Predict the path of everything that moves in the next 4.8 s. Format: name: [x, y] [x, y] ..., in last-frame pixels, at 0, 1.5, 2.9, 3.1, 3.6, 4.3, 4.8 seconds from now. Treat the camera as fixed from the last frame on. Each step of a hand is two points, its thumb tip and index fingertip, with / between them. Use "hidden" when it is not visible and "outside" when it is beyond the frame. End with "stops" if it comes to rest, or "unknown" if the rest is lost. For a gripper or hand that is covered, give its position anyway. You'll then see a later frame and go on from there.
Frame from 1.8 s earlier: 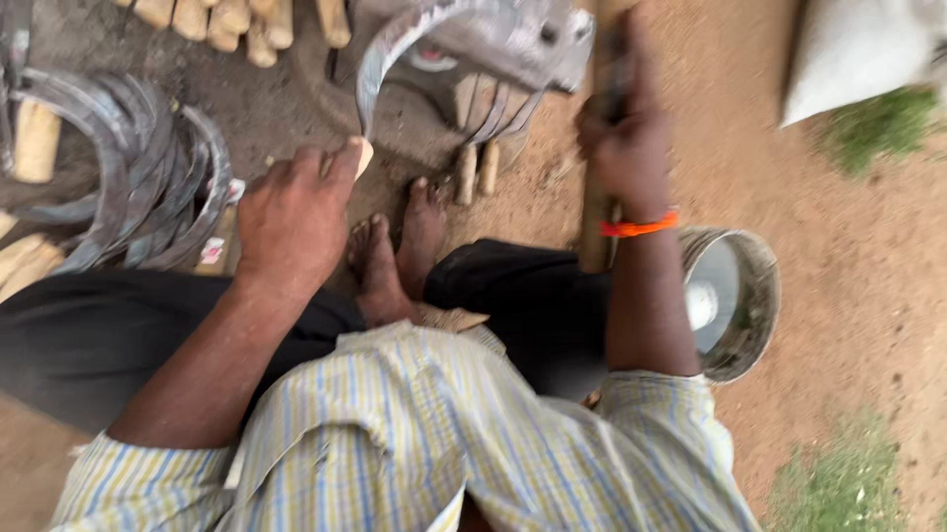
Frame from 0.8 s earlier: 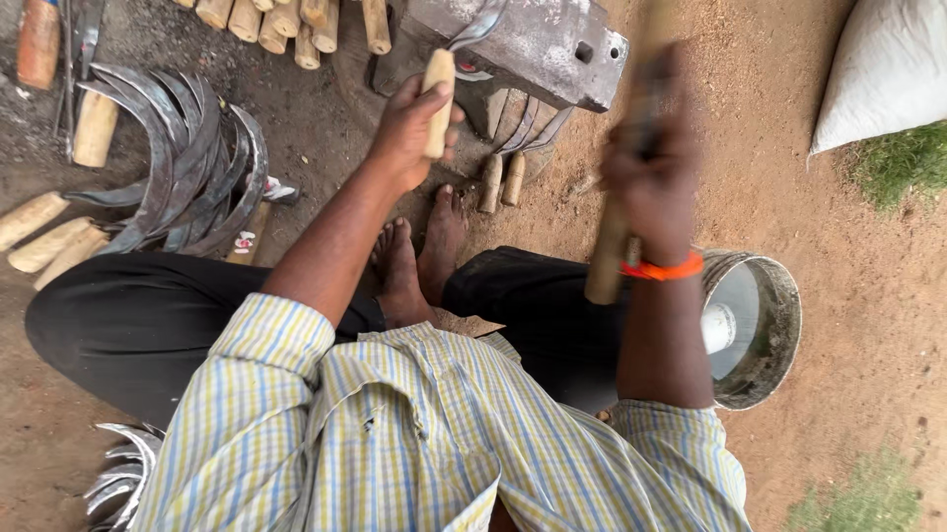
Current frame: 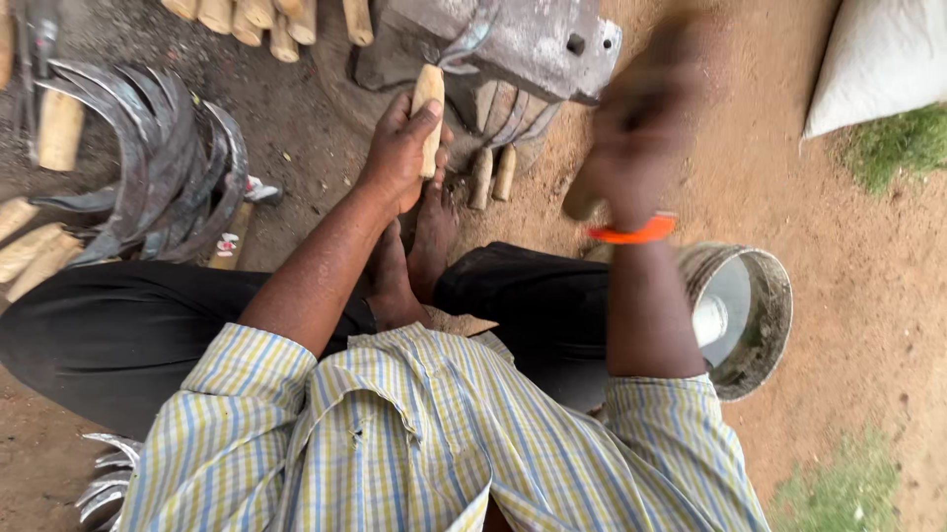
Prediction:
wooden-handled hammer: [651, 96] [562, 84] [577, 69] [674, 53] [579, 64] [564, 101] [543, 115]
sickle with pale wooden handle: [466, 41] [476, 88] [477, 122] [469, 133] [468, 142] [470, 127] [457, 65]
left hand: [436, 104]/[437, 104] [423, 157]/[428, 151] [390, 190]/[402, 186] [376, 198]/[391, 192] [359, 202]/[375, 203] [390, 192]/[397, 182] [423, 170]/[405, 118]
right hand: [598, 99]/[668, 34] [559, 122]/[593, 34] [574, 108]/[627, 17] [603, 99]/[686, 18] [580, 99]/[625, 2] [567, 154]/[591, 61] [532, 174]/[563, 95]

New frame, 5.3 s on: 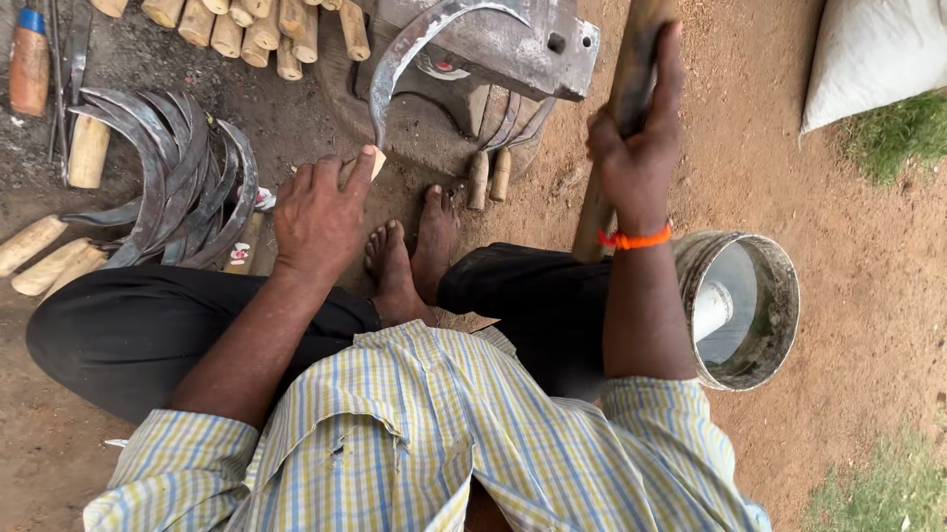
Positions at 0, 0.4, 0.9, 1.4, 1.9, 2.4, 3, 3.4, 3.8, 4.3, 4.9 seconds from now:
wooden-handled hammer: [632, 81] [591, 67] [541, 66] [531, 109] [532, 99] [633, 87] [537, 81] [546, 93] [524, 92] stops
sickle with pale wooden handle: [382, 81] [380, 79] [378, 73] [398, 62] [404, 72] [349, 114] [360, 87] [425, 60] [420, 71] [422, 66] [382, 43]
left hand: [354, 192]/[366, 150] [350, 193]/[362, 152] [348, 187]/[360, 144] [392, 178]/[371, 120] [405, 182]/[379, 129] [326, 215]/[336, 181] [331, 194]/[336, 150] [419, 175]/[399, 123] [421, 182]/[398, 132] [423, 178]/[396, 132] [341, 145]/[395, 134]
right hand: [600, 125]/[665, 41] [569, 102]/[612, 19] [533, 102]/[549, 10] [532, 154]/[554, 68] [525, 159]/[553, 77] [593, 124]/[672, 46] [524, 129]/[541, 31] [532, 157]/[564, 77] [516, 166]/[540, 85] stops

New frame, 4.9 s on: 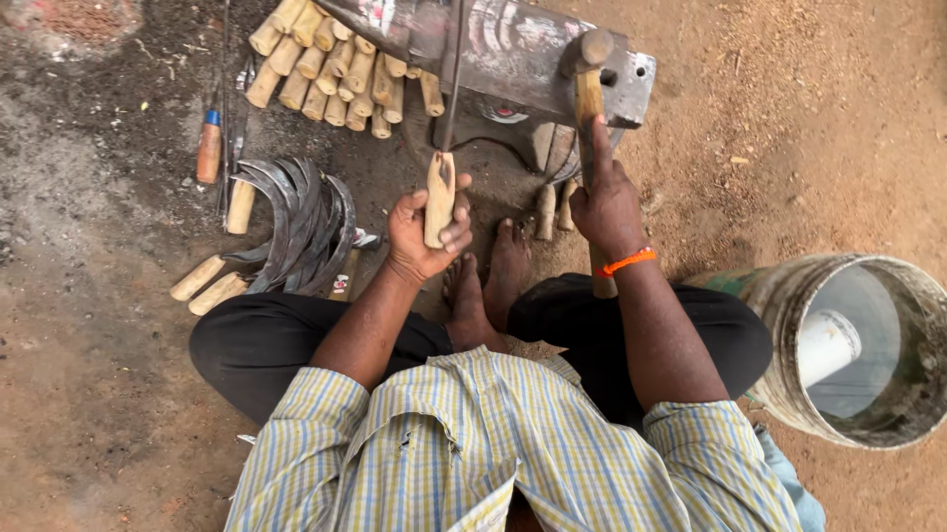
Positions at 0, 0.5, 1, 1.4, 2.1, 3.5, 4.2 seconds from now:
wooden-handled hammer: [590, 133] [590, 134] [616, 104] [578, 106] [590, 134] [561, 132] [568, 134]
sickle with pale wooden handle: [450, 103] [456, 103] [498, 136] [500, 145] [486, 111] [443, 78] [430, 90]
left hand: [417, 191]/[464, 178] [430, 184]/[464, 177] [460, 200]/[464, 199] [452, 213]/[456, 209] [477, 206]/[452, 170] [428, 170]/[433, 143] [415, 181]/[413, 144]
right hand: [585, 192]/[606, 117] [588, 188]/[610, 110] [624, 149]/[674, 67] [588, 145]/[595, 54] [593, 190]/[614, 112] [581, 189]/[596, 109] [570, 189]/[595, 115]

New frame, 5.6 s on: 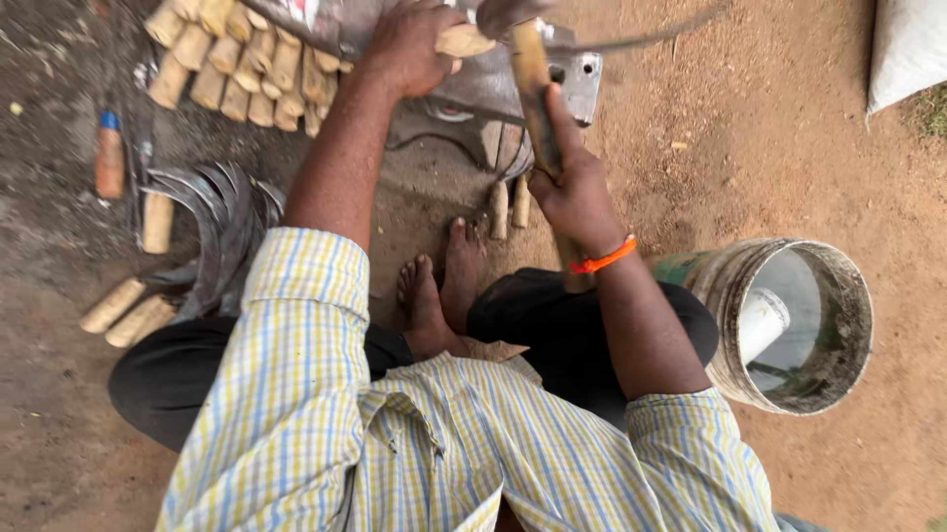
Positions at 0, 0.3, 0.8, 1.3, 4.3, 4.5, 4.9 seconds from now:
wooden-handled hammer: [539, 118] [529, 140] stops
sickle with pale wooden handle: [570, 47] outside [290, 93] [451, 273] hidden hidden hidden
left hand: [459, 63]/[460, 19] [405, 39]/outside [298, 172]/[265, 128] [347, 214]/[325, 179] unknown
right hand: [541, 171]/[569, 82] [519, 191]/[547, 111] [534, 164]/[573, 99] [452, 303]/[439, 244] [646, 199]/[651, 163] [621, 191]/[622, 152] [606, 189]/[608, 148]

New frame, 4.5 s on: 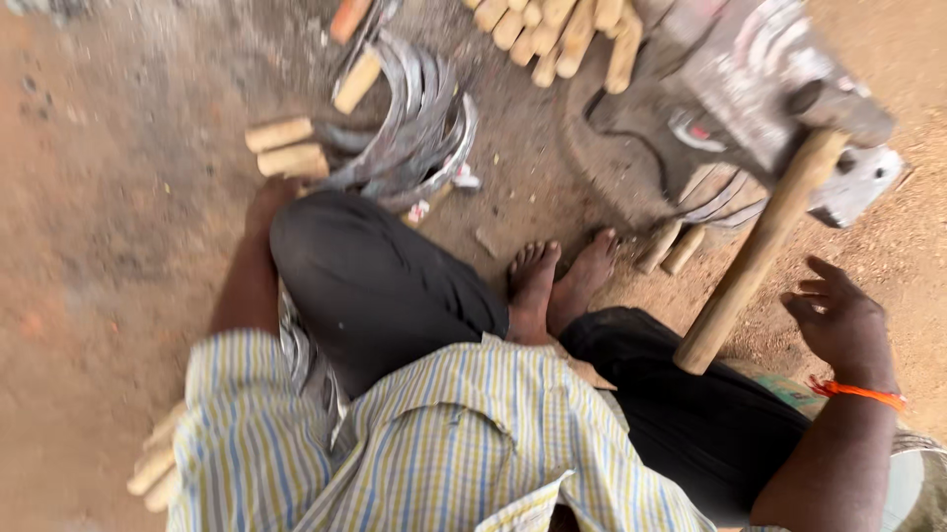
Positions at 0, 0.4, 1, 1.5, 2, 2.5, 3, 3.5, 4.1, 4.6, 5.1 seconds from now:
wooden-handled hammer: [777, 214] [777, 214] [777, 214] [777, 214] [780, 230] [913, 274] [834, 234] [935, 286] outside outside outside
sickle with pale wooden handle: hidden hidden [450, 16] [536, 82] [606, 39] [611, 182] [605, 186] [648, 146] [675, 157] [682, 145] [644, 51]
left hand: [318, 216]/[312, 197] [278, 191]/[273, 176] [461, 94]/[453, 45] [525, 78]/[542, 38] [621, 101]/[612, 8] [701, 142]/[676, 126] [695, 143]/[672, 125] [749, 94]/[730, 85] [758, 101]/[761, 82] [769, 100]/[774, 60] [677, 45]/outside
right hand: [784, 300]/[810, 265] [769, 289]/[796, 252] [777, 280]/[808, 240] [761, 234]/[818, 197] [722, 230]/[784, 183] [776, 273]/[939, 262] [736, 250]/[846, 199] [808, 294]/outside [871, 257]/outside [946, 284]/outside outside

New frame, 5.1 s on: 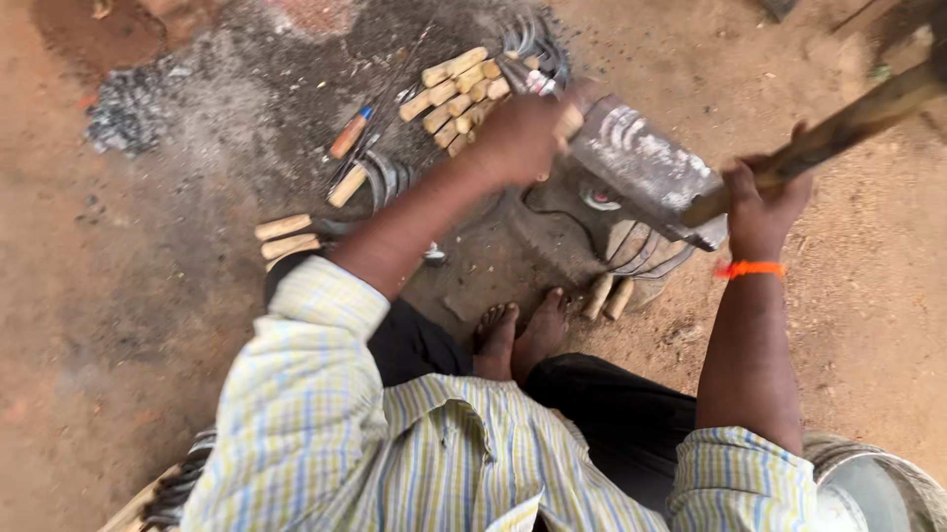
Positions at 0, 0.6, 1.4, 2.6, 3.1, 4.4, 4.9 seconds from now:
wooden-handled hammer: [836, 133] [672, 238] [696, 271] [798, 293] [807, 282] [733, 270] [746, 274]
sickle with pale wooden handle: [540, 148] [564, 142] [596, 220] [598, 222] [607, 220] [633, 209] [639, 207]
left hand: [560, 143]/[584, 79] [541, 241]/[531, 200] [553, 288]/[552, 250] [525, 273]/[553, 243] [535, 270]/[562, 241] [561, 256]/[589, 226] [571, 252]/[597, 220]
right hand: [758, 166]/[823, 128] [643, 279]/[700, 237] [675, 307]/[735, 260] [769, 300]/[854, 259] [769, 279]/[862, 235] [715, 286]/[773, 227] [729, 293]/[791, 228]

